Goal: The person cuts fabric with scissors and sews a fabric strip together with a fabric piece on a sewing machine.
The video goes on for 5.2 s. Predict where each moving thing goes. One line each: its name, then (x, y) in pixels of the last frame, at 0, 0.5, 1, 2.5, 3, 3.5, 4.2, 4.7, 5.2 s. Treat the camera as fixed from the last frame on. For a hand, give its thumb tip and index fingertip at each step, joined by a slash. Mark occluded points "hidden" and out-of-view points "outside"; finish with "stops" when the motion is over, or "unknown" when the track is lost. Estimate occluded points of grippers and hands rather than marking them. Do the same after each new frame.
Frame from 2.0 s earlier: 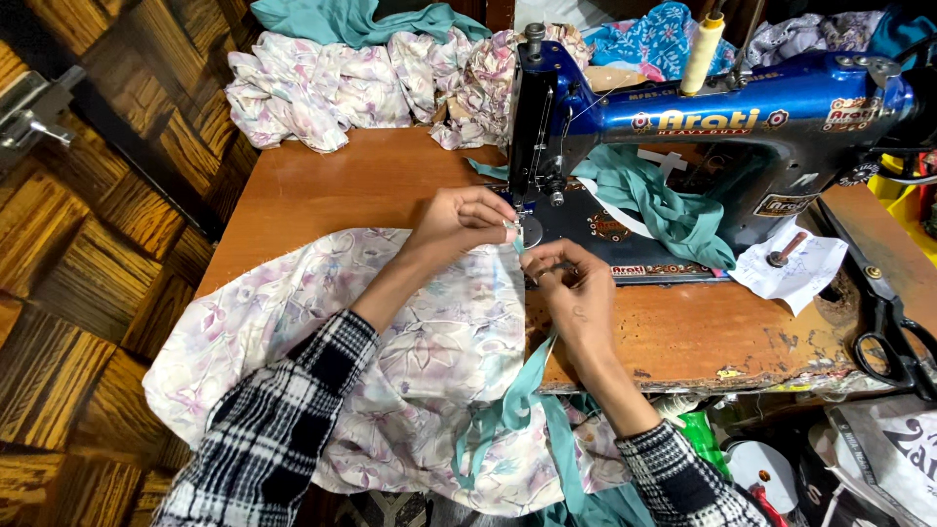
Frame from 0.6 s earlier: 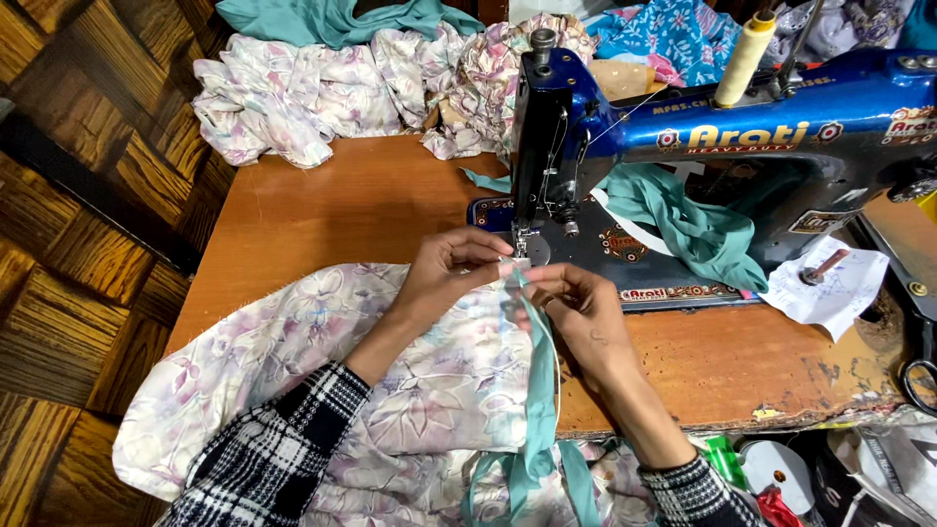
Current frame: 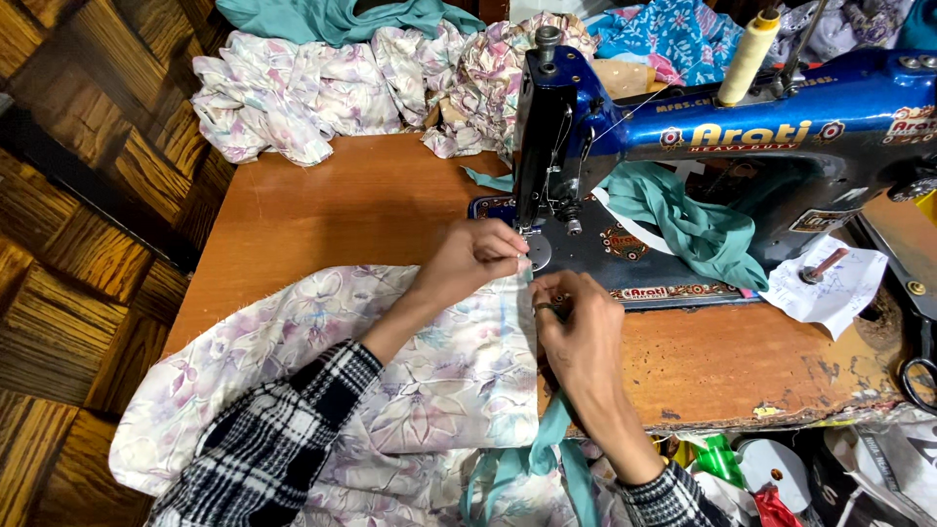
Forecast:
white floral fabric piece: (381, 378) (388, 376) (387, 378) (386, 368) (394, 366) (389, 372) (357, 381) (352, 396) (355, 402)
teal fabric strip: (550, 422) (553, 424) (555, 427) (562, 391) (559, 402) (560, 408) (558, 426) (571, 474) (571, 464)
thin white piping cord: hidden hidden hidden (550, 317) hidden hidden (550, 303) (576, 359) (606, 426)
left hand: (524, 265)/(530, 247) (524, 264)/(508, 233) (511, 282)/(535, 271) (508, 289)/(534, 260) (511, 286)/(531, 266) (506, 289)/(530, 272) (522, 313)/(525, 324) (551, 337)/(547, 327) (548, 351)/(538, 338)
right hand: (538, 296)/(532, 292) (533, 306)/(523, 292) (543, 314)/(524, 287) (790, 189)/(780, 179) (868, 230)/(877, 210) unknown

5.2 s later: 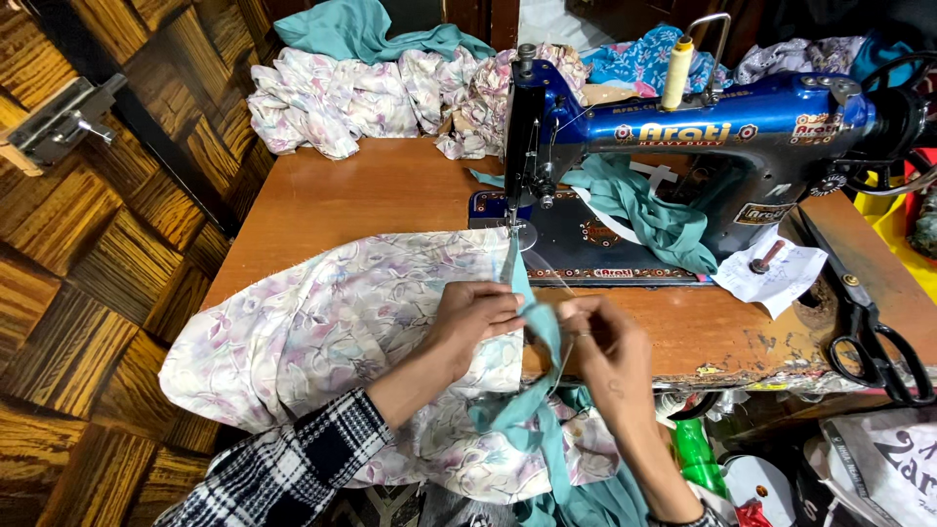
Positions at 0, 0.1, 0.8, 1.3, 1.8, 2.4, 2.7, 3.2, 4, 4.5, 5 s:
white floral fabric piece: (366, 329) (370, 330) (371, 330) (373, 328) (375, 308) (377, 297) (380, 287) (384, 275) (393, 308) (390, 310) (377, 309)
teal fabric strip: (536, 388) (538, 383) (520, 389) (522, 388) (527, 379) (536, 365) (536, 358) (534, 356) (533, 355) (530, 350) (525, 369)
thin white piping cord: (564, 351) (563, 362) (539, 378) (524, 388) (520, 360) (518, 355) (520, 352) (518, 333) (533, 319) (531, 320) (541, 360)
left hand: (525, 300)/(519, 293) (526, 311)/(519, 297) (527, 333)/(518, 339) (530, 334)/(521, 344) (495, 355)/(516, 328) (493, 349)/(520, 327) (492, 344)/(518, 325) (488, 330)/(511, 312) (492, 306)/(515, 290) (492, 300)/(515, 282) (513, 300)/(508, 311)
right hand: (569, 313)/(557, 318) (554, 331)/(535, 325) (525, 314)/(558, 272) (533, 322)/(553, 280) (528, 317)/(522, 303) (543, 264)/(527, 254) (549, 280)/(524, 276) (552, 292)/(524, 288) (553, 278)/(522, 265) (537, 281)/(536, 272) (532, 314)/(547, 291)

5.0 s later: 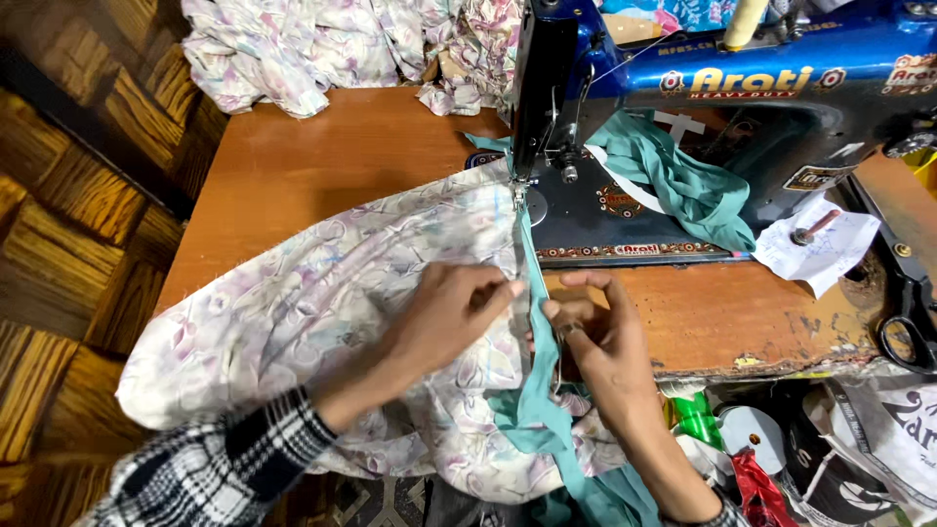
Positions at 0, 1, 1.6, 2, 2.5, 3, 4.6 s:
white floral fabric piece: (359, 315) (366, 337) (365, 317) (370, 315) (365, 304) (369, 290) (391, 298)
teal fabric strip: (539, 378) (546, 428) (548, 411) (543, 403) (553, 388) (541, 375) (533, 337)
thin white piping cord: (558, 366) (520, 439) (536, 406) (547, 385) (561, 359) (552, 352) (544, 323)
left hand: (522, 297)/(516, 308) (549, 370)/(525, 408) (507, 389)/(534, 350) (504, 386)/(533, 348) (495, 375)/(531, 343) (489, 353)/(525, 326) (489, 274)/(519, 249)
right hand: (546, 313)/(562, 282) (553, 356)/(583, 293) (549, 348)/(551, 321) (539, 349)/(528, 326) (563, 301)/(529, 275) (551, 303)/(528, 287) (828, 191)/(822, 189)

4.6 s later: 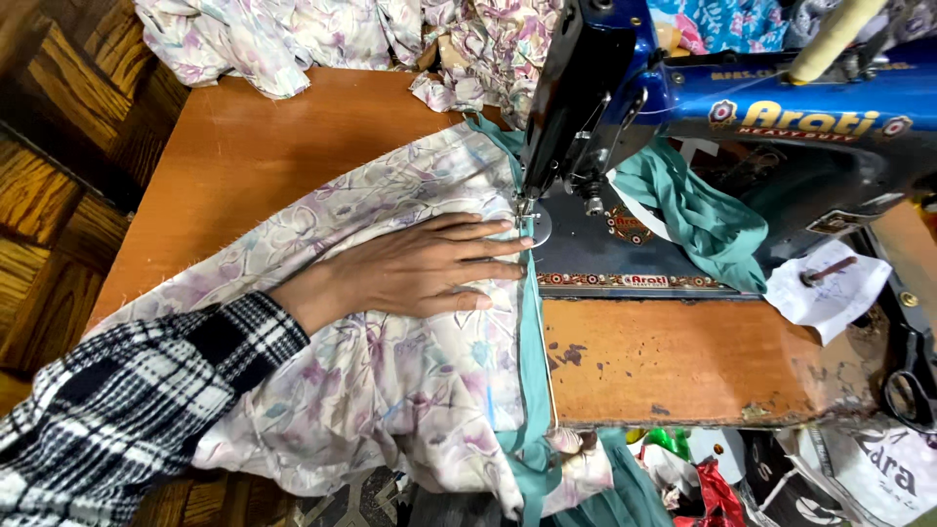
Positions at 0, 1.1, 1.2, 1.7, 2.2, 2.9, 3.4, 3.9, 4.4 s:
white floral fabric piece: (373, 322) (338, 332) (314, 332) (314, 332) (314, 332) (307, 356) (312, 336) (319, 328) (323, 327)
teal fabric strip: (534, 381) (554, 397) (551, 411) (526, 469) (539, 475) (574, 453) (543, 457) (544, 447) (545, 456)
thin white piping cord: (548, 366) hidden hidden hidden (562, 479) (564, 482) (555, 475) (559, 468) (561, 466)
left hand: (488, 307)/(523, 278) (337, 204)/(341, 197) (473, 278)/(459, 309) (531, 397)/(547, 398) (565, 444)/(553, 420) (548, 472)/(533, 459) (510, 480)/(532, 434) (523, 461)/(522, 438) (531, 460)/(533, 450)
right hand: (868, 248)/(855, 240) (560, 444)/(546, 423) (550, 469)/(536, 461) outside (609, 449)/(614, 400) (566, 429)/(587, 386) (548, 416)/(539, 383) stops

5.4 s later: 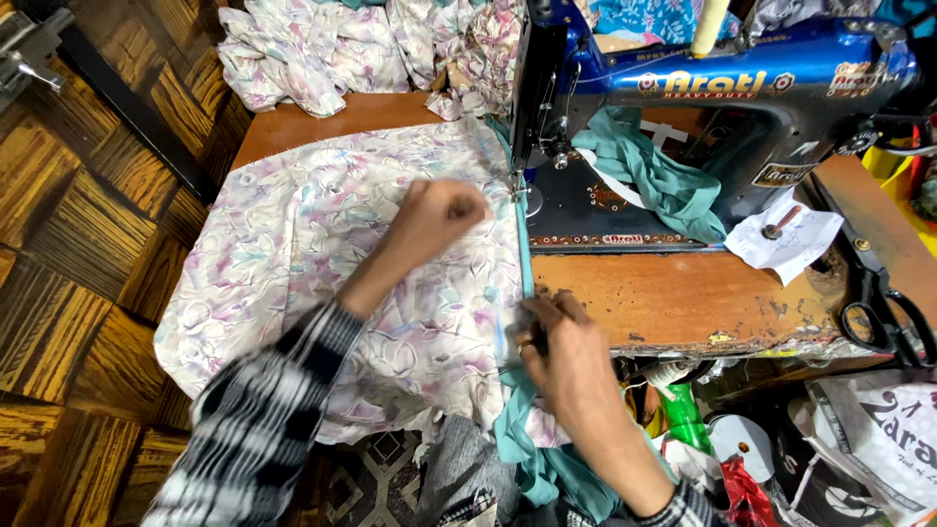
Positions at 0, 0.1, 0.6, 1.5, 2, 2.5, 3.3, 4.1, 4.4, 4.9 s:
white floral fabric piece: (359, 271) (354, 264) (353, 249) (353, 246) (351, 249) (352, 248) (350, 231) (357, 265) (351, 284) (366, 279)
teal fabric strip: (524, 315) (525, 302) (524, 287) (521, 291) (522, 293) (521, 288) (517, 269) (521, 296) (518, 317) (538, 309)
left hand: (485, 217)/(489, 215) (494, 181)/(496, 176) (511, 171)/(505, 160) (504, 173)/(503, 161) (503, 170)/(501, 161) (499, 165)/(499, 154) (515, 149)/(506, 153) (474, 177)/(470, 154) (345, 248)/(307, 215) (313, 199)/(311, 174)
right hand: (535, 348)/(522, 307) (534, 353)/(525, 304) (531, 352)/(521, 300) (521, 345)/(519, 301) (516, 339)/(519, 300) (513, 341)/(518, 292) (511, 320)/(514, 271) (518, 300)/(518, 269) (507, 303)/(522, 256) (525, 320)/(543, 291)

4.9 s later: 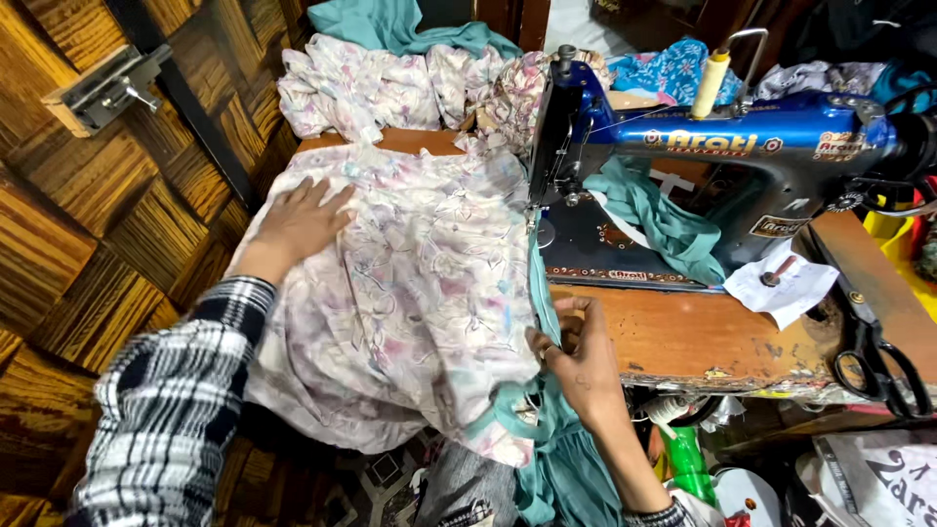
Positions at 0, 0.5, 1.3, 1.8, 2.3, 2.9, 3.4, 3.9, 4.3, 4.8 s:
white floral fabric piece: (395, 285) (373, 297) (373, 297) (373, 297) (373, 297) (376, 290) (379, 284) (384, 275) (383, 274) (381, 264)
teal fabric strip: (548, 325) (555, 336) (543, 334) (550, 362) (546, 339) (562, 349) (547, 340) (545, 326) (545, 316) (540, 312)
thin white piping cord: hidden hidden hidden (555, 378) (558, 400) (561, 389) (554, 398) hidden hidden hidden
left hand: (352, 214)/(352, 193) (499, 282)/(496, 280) (532, 327)/(528, 350) (550, 348)/(546, 342) (551, 359)/(543, 368) (522, 358)/(530, 345) (515, 379)/(529, 360) (515, 338)/(505, 338) (518, 202)/(523, 194) (526, 209)/(528, 193)
right hand: (535, 334)/(553, 309) (575, 352)/(566, 310) (528, 383)/(533, 368) (569, 322)/(581, 297) (547, 341)/(576, 302) (548, 342)/(564, 320) (555, 352)/(544, 332) (550, 357)/(543, 335) (555, 359)/(538, 333) (551, 351)/(539, 330)

